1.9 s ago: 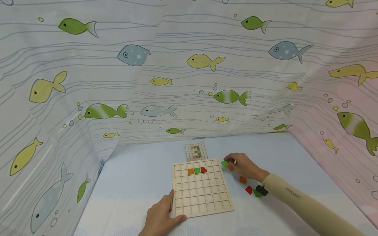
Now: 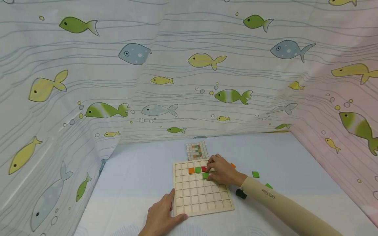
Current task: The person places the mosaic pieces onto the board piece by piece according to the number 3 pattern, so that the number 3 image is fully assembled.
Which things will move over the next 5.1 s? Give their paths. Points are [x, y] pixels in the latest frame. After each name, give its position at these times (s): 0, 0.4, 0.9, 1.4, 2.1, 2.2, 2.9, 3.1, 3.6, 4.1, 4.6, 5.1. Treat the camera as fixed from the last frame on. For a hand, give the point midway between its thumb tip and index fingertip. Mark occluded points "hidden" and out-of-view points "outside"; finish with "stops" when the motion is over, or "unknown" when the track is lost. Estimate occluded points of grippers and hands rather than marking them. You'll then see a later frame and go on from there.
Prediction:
right hand: [203, 177] [203, 177] [203, 177] [203, 178] [203, 177] [204, 176] [219, 166] [224, 166] [232, 169] stops

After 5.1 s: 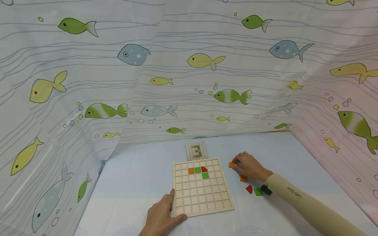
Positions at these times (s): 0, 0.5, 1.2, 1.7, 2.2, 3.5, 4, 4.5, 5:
orange square mosaic tile: [232, 165] [231, 162] [229, 160] [224, 163] [220, 167] [208, 181] stops
right hand: [231, 167] [230, 163] [228, 162] [223, 165] [218, 168] [206, 183] stops

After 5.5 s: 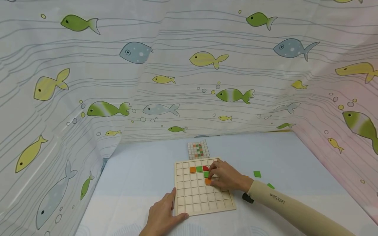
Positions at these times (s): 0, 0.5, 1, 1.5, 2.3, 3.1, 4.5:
green square mosaic tile: [258, 174] [258, 174] [258, 174] [258, 174] [258, 174] [257, 173] [241, 166]
right hand: [206, 183] [216, 174] [236, 165] [248, 166] [252, 176] [254, 177] [238, 168]

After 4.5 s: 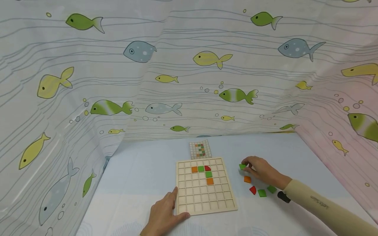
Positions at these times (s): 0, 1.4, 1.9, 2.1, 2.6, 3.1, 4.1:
green square mosaic tile: [243, 167] [208, 180] [204, 182] stops
right hand: [240, 169] [205, 183] [202, 184] stops

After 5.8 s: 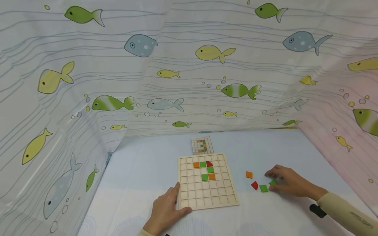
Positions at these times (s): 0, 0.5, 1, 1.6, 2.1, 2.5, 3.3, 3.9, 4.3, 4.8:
green square mosaic tile: [273, 184] [274, 183] [274, 183] [273, 180] [269, 177] [258, 172] [235, 172] [219, 178] [215, 180] [212, 184]
right hand: [264, 184] [270, 186] [270, 186] [273, 185] [270, 180] [258, 176] [235, 176] [219, 181] [215, 183] [212, 186]

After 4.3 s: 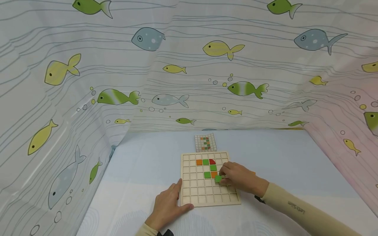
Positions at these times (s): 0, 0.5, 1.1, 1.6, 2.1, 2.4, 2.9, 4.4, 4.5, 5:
right hand: [218, 181] [214, 184] [214, 184] [214, 183] [215, 182] [225, 174] [252, 172] [258, 190] [257, 190] [256, 188]

